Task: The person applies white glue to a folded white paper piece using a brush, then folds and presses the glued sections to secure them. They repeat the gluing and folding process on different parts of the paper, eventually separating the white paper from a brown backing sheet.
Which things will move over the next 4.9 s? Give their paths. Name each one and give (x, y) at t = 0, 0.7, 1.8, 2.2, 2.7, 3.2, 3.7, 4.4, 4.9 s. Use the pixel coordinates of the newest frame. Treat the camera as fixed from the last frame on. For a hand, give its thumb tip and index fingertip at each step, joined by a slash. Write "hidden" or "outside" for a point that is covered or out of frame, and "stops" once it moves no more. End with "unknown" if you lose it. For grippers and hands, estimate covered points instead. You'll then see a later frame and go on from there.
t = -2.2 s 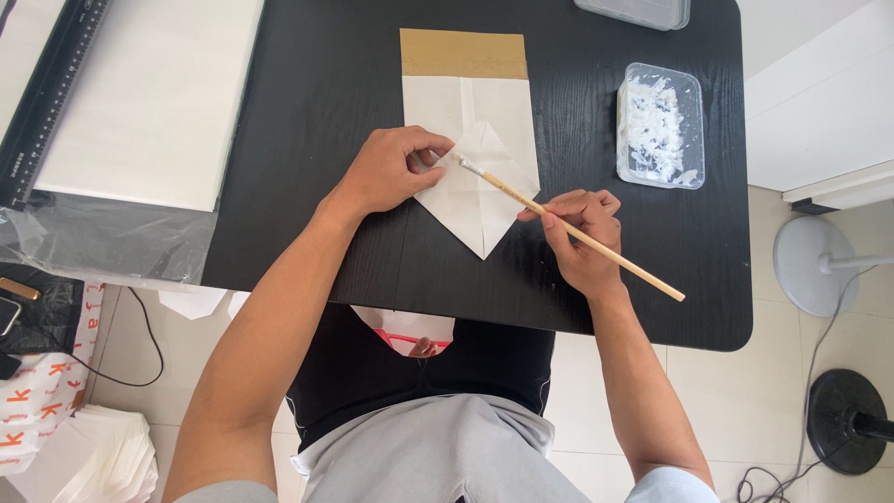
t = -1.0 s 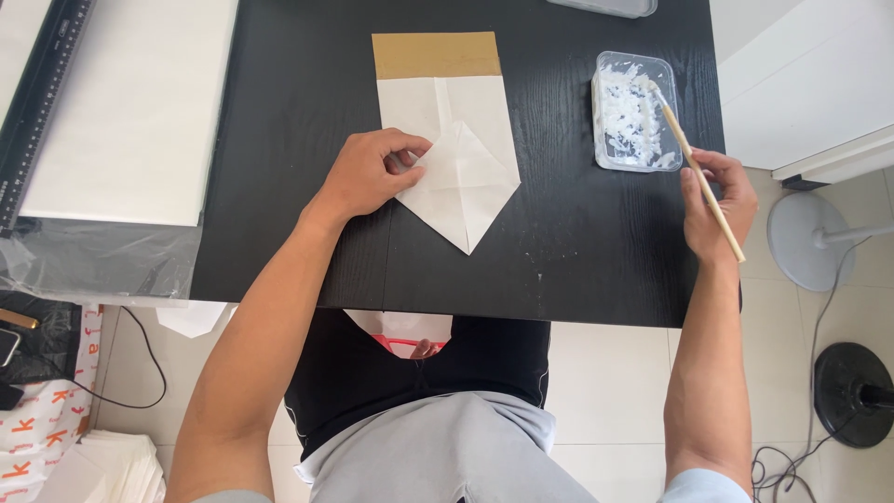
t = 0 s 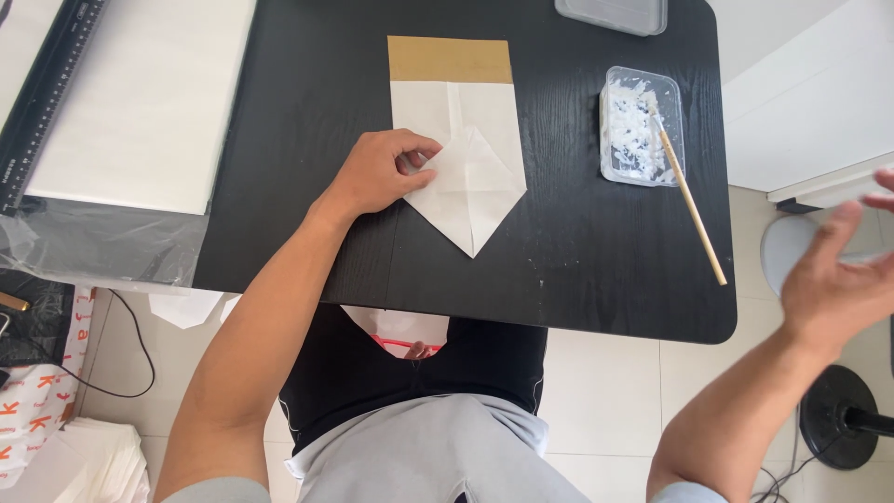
left hand: (426, 176)/(436, 152) (428, 182)/(438, 155) (435, 180)/(448, 191) (439, 183)/(453, 191) (440, 188)/(447, 193) (418, 172)/(427, 163) (413, 171)/(423, 157) (432, 182)/(452, 185) (434, 182)/(455, 189)

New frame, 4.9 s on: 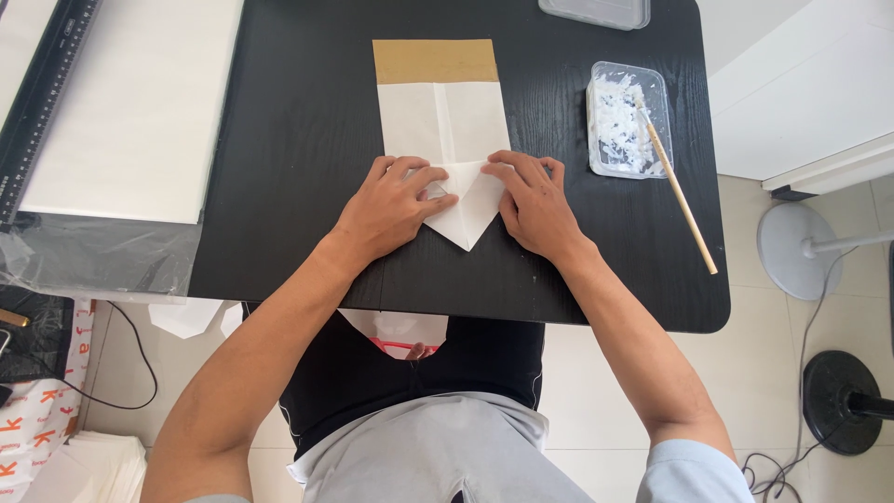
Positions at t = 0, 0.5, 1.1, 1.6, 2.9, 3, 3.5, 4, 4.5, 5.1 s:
left hand: (426, 189)/(448, 196) (426, 191)/(449, 198) (421, 183)/(446, 180) (425, 225)/(430, 204) (449, 298)/(451, 243) (449, 302)/(458, 254) (454, 266)/(451, 208) (456, 291)/(460, 242) (451, 316)/(460, 276) (444, 309)/(444, 253)
right hand: (514, 191)/(482, 172) (508, 195)/(474, 191) (501, 196)/(467, 200) (500, 233)/(478, 222) (485, 267)/(465, 247) (485, 267)/(465, 247) (483, 267)/(476, 220) (484, 266)/(471, 235) (484, 267)/(466, 250) (483, 275)/(465, 256)

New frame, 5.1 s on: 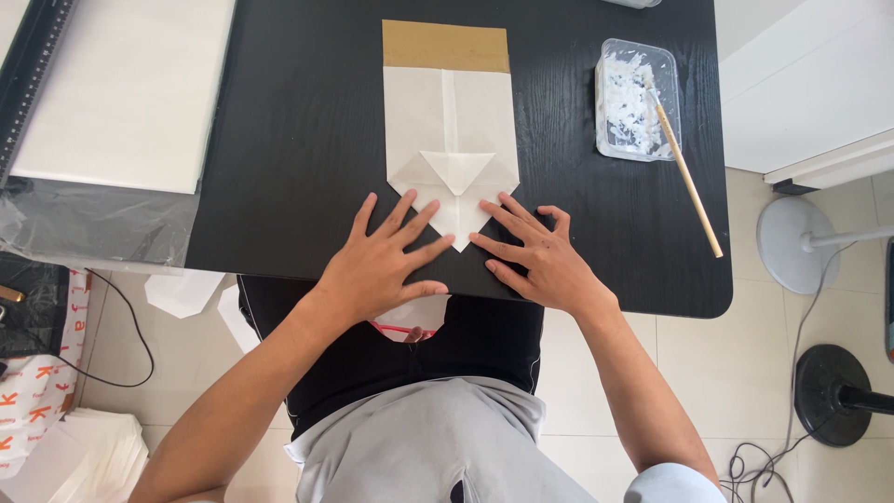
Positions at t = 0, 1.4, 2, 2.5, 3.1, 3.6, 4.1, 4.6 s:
folded white paper bag with brown strip: (450, 126) (464, 209) (454, 188) (446, 154) (459, 136) stops
left hand: (447, 293)/(448, 237) (432, 301)/(436, 306) (441, 279)/(439, 276) (441, 275)/(437, 248) (445, 287)/(434, 224) (444, 301)/(447, 241) (446, 299)/(462, 266) (451, 294)/(453, 240)
right hand: (488, 260)/(470, 240) (490, 299)/(491, 299) (491, 278)/(492, 277) (481, 275)/(478, 243) (475, 297)/(465, 248) stops

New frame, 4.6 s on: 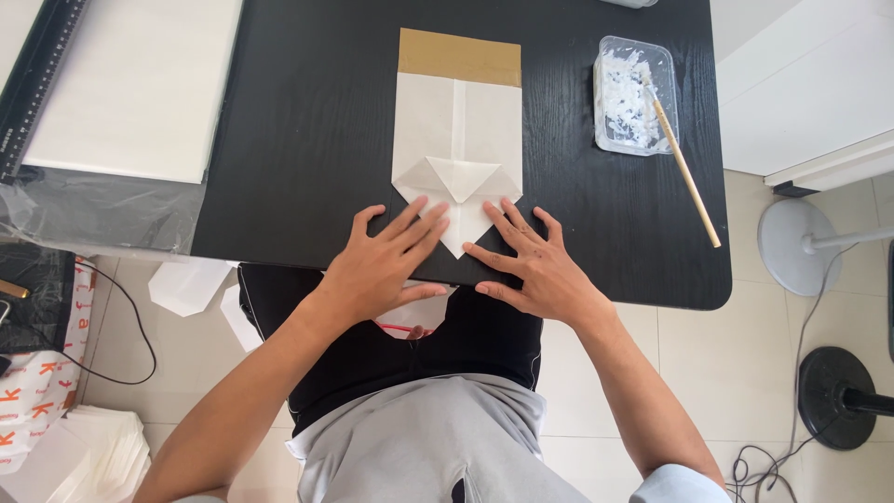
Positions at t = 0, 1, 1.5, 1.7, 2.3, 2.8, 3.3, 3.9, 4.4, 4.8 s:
folded white paper bag with brown strip: (458, 134) (456, 191) (440, 162) (436, 144) (414, 118) (415, 114) (415, 115) (416, 112) (418, 109) (424, 109)
left hand: (449, 289)/(450, 236) (438, 288)/(441, 286) (438, 252)/(432, 249) (432, 225)/(425, 226) (422, 198)/(441, 179) (425, 202)/(441, 173) (424, 202)/(440, 176) (423, 200)/(444, 172) (422, 200)/(440, 170) (431, 211)/(422, 197)
right hand: (474, 291)/(464, 251) (486, 284)/(486, 284) (484, 248)/(487, 246) (481, 226)/(481, 225) (474, 211)/(468, 187) (431, 259)/(452, 204) (459, 242)/(482, 194) (456, 244)/(462, 203) (456, 241)/(458, 204) (461, 237)/(462, 201)

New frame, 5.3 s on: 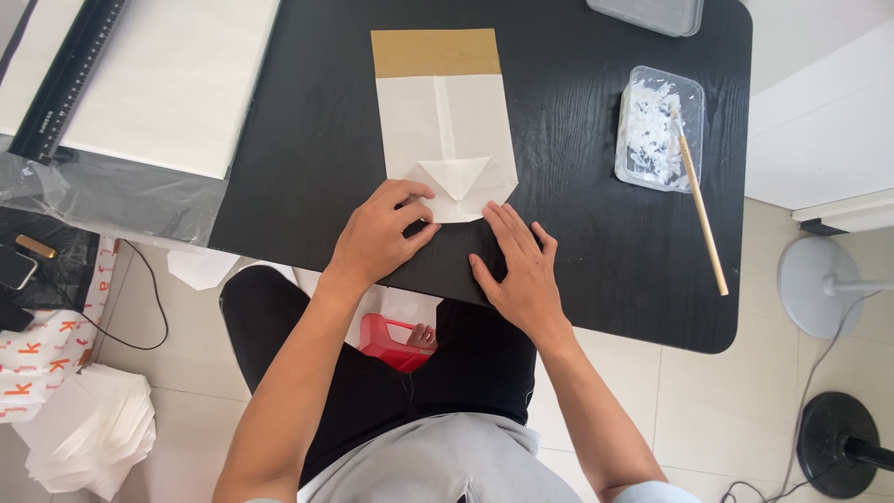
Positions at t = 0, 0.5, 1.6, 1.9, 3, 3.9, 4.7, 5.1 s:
wooden-handled glue brush: (700, 200) (700, 200) (780, 135) (784, 146) (751, 140) (759, 143) (771, 149) (777, 146)
right hand: (471, 256)/(484, 206) (621, 240)/(677, 226) (746, 112)/(734, 113) (763, 130)/(746, 126) (730, 117)/(720, 115) (740, 120)/(732, 124) (756, 126)/(748, 126) (750, 127)/(738, 129)

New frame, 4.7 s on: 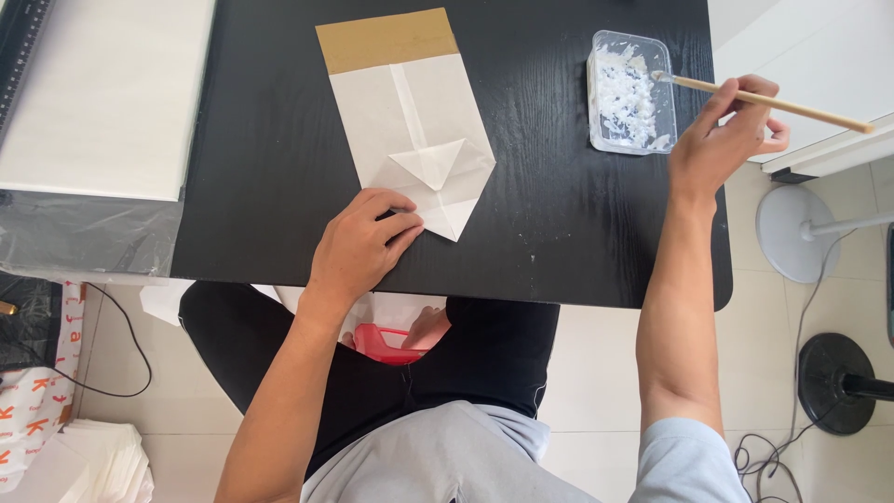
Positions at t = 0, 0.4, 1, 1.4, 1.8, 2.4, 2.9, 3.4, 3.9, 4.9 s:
wooden-handled glue brush: (757, 99) (762, 96) (776, 84) (738, 33) (741, 35) (783, 38) (775, 39) (789, 64) (671, 158) (619, 202)
left hand: (415, 223)/(417, 221) (414, 222)/(416, 220) (414, 222)/(416, 221) (415, 221)/(417, 219) (415, 222)/(417, 220) (416, 222)/(418, 220) (416, 222)/(418, 220) (416, 224)/(419, 216) (420, 223)/(426, 214) (429, 228)/(431, 209)
right hand: (736, 78)/(728, 80) (730, 81)/(718, 85) (761, 62)/(746, 71) (748, 6)/(738, 22) (735, 21)/(725, 37) (754, 31)/(735, 44) (742, 34)/(729, 46) (833, 67)/(804, 62) (679, 157)/(672, 151) (613, 197)/(608, 195)

